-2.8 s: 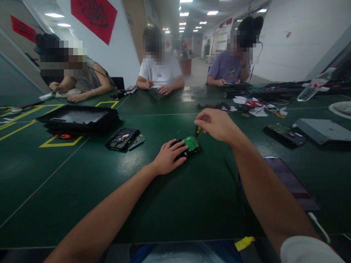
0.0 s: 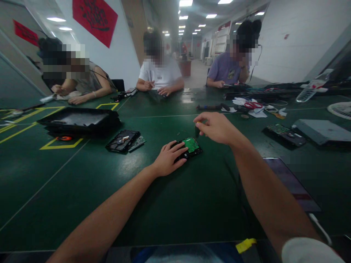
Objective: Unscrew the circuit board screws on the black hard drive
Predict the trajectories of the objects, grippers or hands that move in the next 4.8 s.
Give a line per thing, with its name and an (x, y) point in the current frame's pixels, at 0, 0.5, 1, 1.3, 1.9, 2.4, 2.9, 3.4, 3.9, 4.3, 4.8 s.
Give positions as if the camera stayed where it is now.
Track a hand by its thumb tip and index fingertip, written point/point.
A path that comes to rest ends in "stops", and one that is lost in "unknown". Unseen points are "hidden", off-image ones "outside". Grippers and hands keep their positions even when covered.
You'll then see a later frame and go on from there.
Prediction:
right hand: (196, 124)/(194, 124) (196, 124)/(193, 123) (194, 124)/(197, 124) (195, 120)/(194, 124) (194, 122)/(193, 126) (191, 123)/(201, 127) (196, 123)/(192, 124) (195, 123)/(194, 123) (194, 124)/(192, 124) (192, 123)/(197, 123) (194, 121)/(193, 125)

